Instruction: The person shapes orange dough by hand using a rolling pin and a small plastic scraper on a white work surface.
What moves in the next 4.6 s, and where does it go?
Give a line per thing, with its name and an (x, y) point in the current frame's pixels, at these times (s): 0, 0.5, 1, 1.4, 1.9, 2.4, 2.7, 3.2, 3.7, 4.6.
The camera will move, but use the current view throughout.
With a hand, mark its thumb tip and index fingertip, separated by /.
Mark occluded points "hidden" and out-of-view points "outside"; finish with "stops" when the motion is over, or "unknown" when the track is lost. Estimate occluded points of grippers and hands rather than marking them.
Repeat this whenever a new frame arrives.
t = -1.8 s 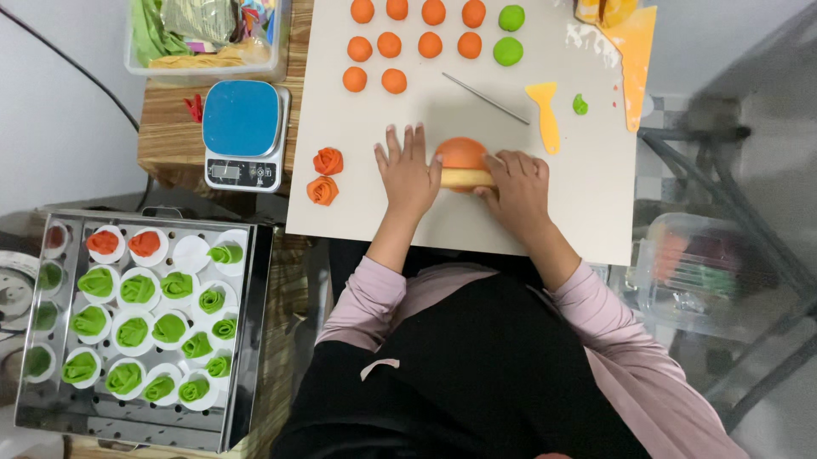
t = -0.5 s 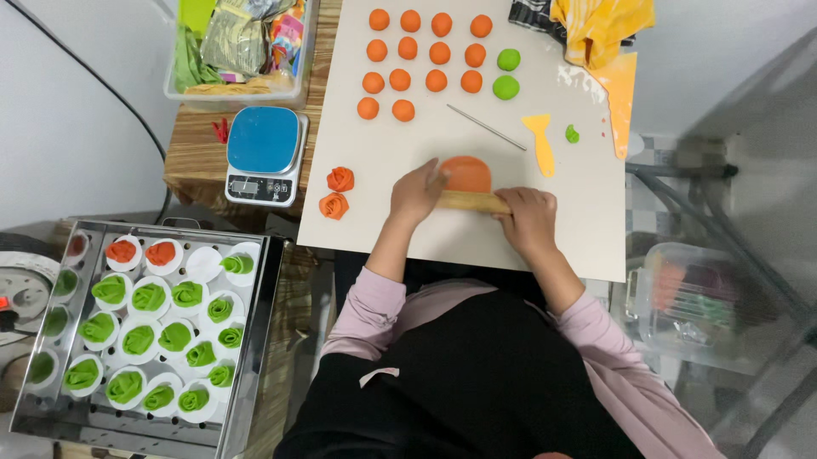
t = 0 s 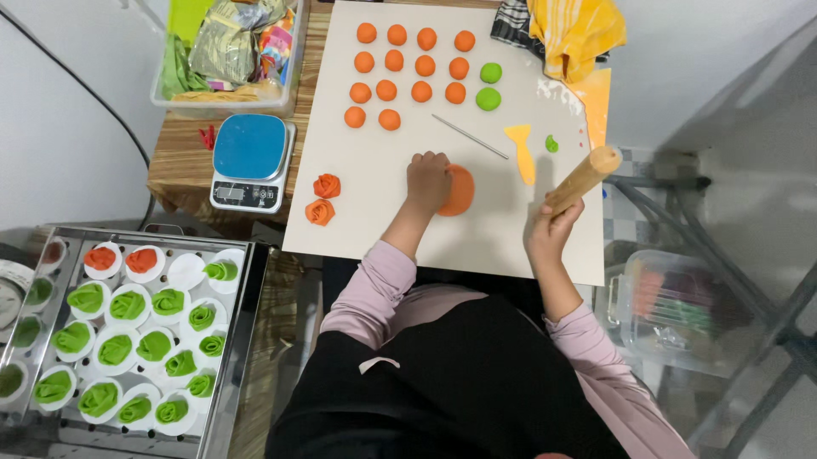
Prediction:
wooden rolling pin: (577, 185) (578, 189) (463, 198) (451, 186) (451, 161) (456, 181) (467, 197) (501, 166) (509, 164) (464, 195)
flattened orange dough disc: (452, 190) (459, 189) (450, 188) (450, 188) (450, 188) (450, 188) (450, 188) (451, 188) (468, 192) (447, 185)
left hand: (447, 174)/(443, 168) (451, 172)/(451, 160) (410, 175)/(391, 144) (432, 162)/(412, 132) (429, 121)/(404, 94) (434, 165)/(414, 139) (408, 179)/(404, 158) (441, 178)/(436, 168) (463, 180)/(460, 183) (429, 180)/(408, 156)
right hand: (546, 209)/(566, 191) (548, 209)/(571, 194) (488, 213)/(485, 192) (470, 178)/(472, 154) (466, 132)/(478, 106) (463, 190)/(473, 152) (486, 214)/(490, 192) (506, 191)/(524, 179) (512, 191)/(530, 179) (475, 203)/(482, 181)

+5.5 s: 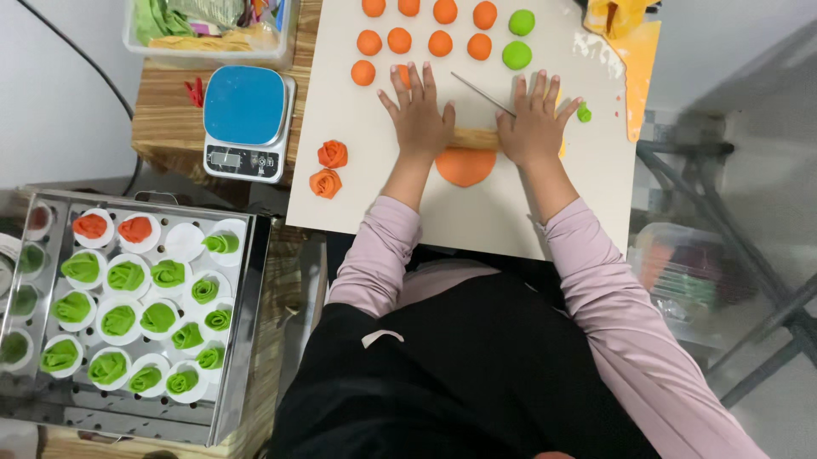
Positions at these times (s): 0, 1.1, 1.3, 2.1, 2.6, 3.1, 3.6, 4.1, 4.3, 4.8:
wooden rolling pin: (475, 139) (473, 143) (473, 136) (473, 161) (465, 150) (463, 132) (466, 146) (468, 155) (467, 140) (466, 115)
left hand: (451, 103)/(425, 65) (453, 119)/(427, 88) (449, 102)/(427, 73) (438, 152)/(429, 137) (443, 140)/(416, 109) (435, 104)/(408, 78) (444, 131)/(416, 94) (452, 154)/(422, 112) (454, 118)/(420, 80) (451, 76)/(408, 38)
right hand: (503, 111)/(522, 78) (498, 124)/(507, 96) (498, 108)/(509, 74) (487, 155)/(495, 127) (488, 128)/(491, 104) (487, 102)/(491, 67) (487, 127)/(490, 100) (484, 155)/(499, 118) (483, 122)/(495, 88) (465, 82)/(497, 39)

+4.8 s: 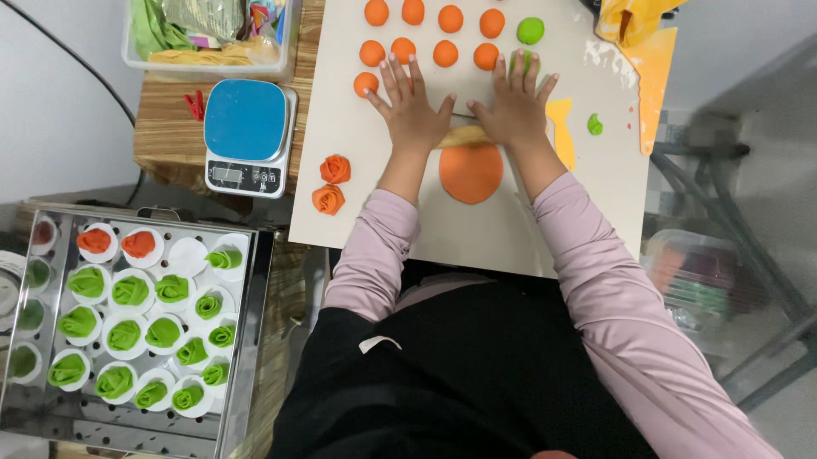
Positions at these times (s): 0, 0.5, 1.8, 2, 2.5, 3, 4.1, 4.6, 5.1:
wooden rolling pin: (470, 134) (471, 136) (478, 182) (480, 191) (488, 203) (544, 181) (560, 180) (495, 188) (481, 195)
flattened orange dough disc: (470, 171) (470, 171) (470, 171) (470, 171) (470, 171) (470, 170) (497, 183) (470, 173) (470, 173)
left hand: (454, 94)/(409, 56) (453, 98)/(410, 59) (464, 194)/(429, 154) (468, 211)/(432, 171) (417, 169)/(430, 156) (466, 161)/(455, 142) (493, 180)/(495, 180) (404, 192)/(383, 162) (441, 167)/(424, 139)
right hand: (468, 102)/(501, 57) (469, 102)/(500, 58) (478, 195)/(500, 155) (482, 210)/(500, 172) (505, 210)/(508, 194) (541, 202)/(561, 192) (556, 214)/(572, 194) (510, 203)/(526, 190) (483, 203)/(496, 175)

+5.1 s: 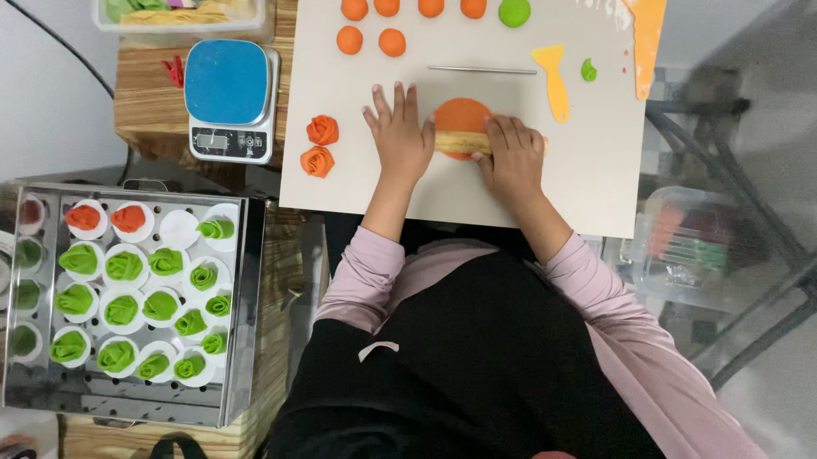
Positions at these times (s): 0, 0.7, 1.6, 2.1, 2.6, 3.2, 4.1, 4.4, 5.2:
wooden rolling pin: (472, 143) (460, 99) (460, 108) (461, 128) (468, 125) (470, 132) (478, 149) (482, 155) (512, 151)
left hand: (431, 115)/(411, 87) (434, 42)/(394, 7) (447, 85)/(417, 33) (445, 121)/(414, 82) (446, 115)/(412, 79) (458, 94)/(423, 58) (457, 133)/(430, 101) (425, 95)/(419, 83) (453, 100)/(451, 102)
right hand: (475, 152)/(488, 120) (468, 61)/(491, 19) (471, 87)/(494, 50) (468, 127)/(492, 88) (450, 91)/(472, 49) (458, 99)/(469, 66) (450, 168)/(458, 141) (467, 160)/(473, 140) (505, 149)/(512, 135)

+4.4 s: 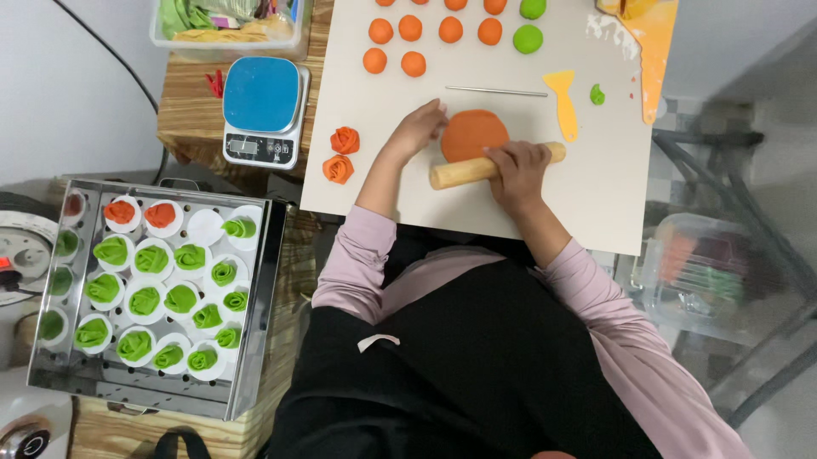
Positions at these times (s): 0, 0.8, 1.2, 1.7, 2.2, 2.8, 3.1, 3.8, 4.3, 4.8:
wooden rolling pin: (495, 166) (524, 162) (532, 163) (529, 162) (542, 160) (509, 156) (493, 159) (479, 141) stops
left hand: (444, 111)/(439, 100) (470, 116)/(468, 119) (457, 124)/(460, 123) (506, 160)/(496, 158) (450, 132)/(442, 121) (433, 112)/(429, 102) (447, 147)/(456, 138) (408, 137)/(430, 134) (405, 131)/(428, 128) (402, 133)/(426, 129)
right hand: (481, 169)/(488, 151) (517, 159)/(524, 147) (509, 164)/(532, 148) (507, 164)/(534, 146) (521, 155)/(547, 142) (503, 155)/(509, 136) (476, 162)/(484, 144) (567, 40)/(602, 7) (546, 42)/(594, 9) (467, 182)/(470, 123)

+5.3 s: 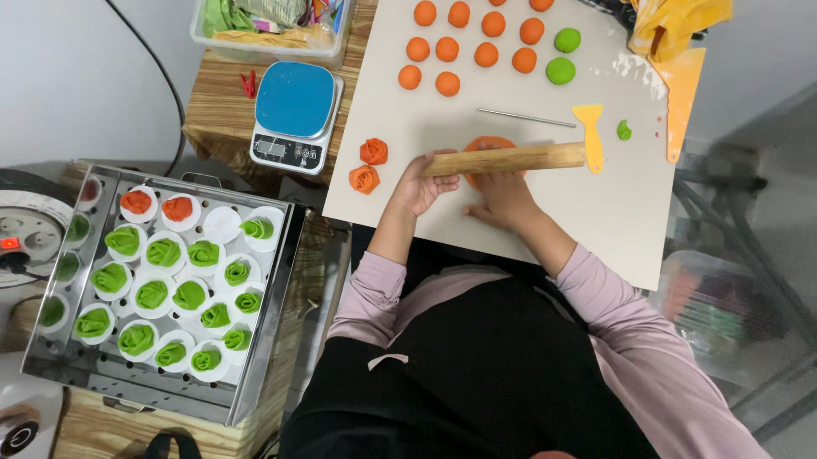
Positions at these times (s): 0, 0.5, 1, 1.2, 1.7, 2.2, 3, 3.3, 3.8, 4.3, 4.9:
right hand: (462, 212)/(473, 161) (479, 194)/(493, 151) (443, 220)/(451, 177) (466, 231)/(467, 179) (474, 163)/(477, 115) (458, 206)/(456, 169) (610, 86)/(646, 66) (610, 87)/(642, 67) (490, 222)/(487, 184) (456, 239)/(459, 185) (478, 169)/(486, 135)

